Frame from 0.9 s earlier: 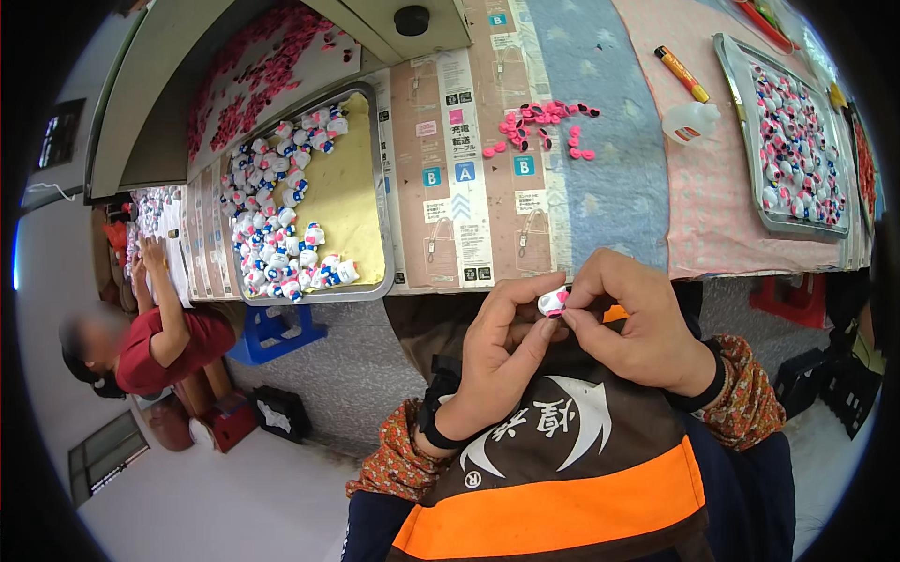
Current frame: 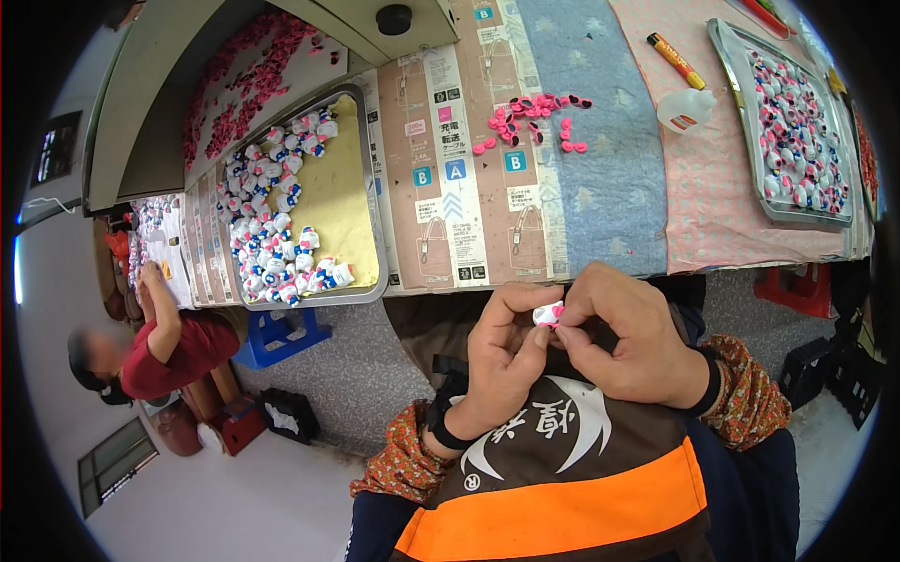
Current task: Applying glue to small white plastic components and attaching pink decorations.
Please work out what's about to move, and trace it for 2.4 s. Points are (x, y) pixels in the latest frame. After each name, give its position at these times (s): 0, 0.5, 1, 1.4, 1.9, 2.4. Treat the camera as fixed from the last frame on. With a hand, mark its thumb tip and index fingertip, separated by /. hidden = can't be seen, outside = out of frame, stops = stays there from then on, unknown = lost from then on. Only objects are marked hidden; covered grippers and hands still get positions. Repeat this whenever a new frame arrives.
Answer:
left hand: (546, 327)/(551, 289) (549, 330)/(552, 293) (549, 333)/(563, 298) (553, 326)/(561, 288) (551, 323)/(548, 296) (553, 333)/(548, 314)

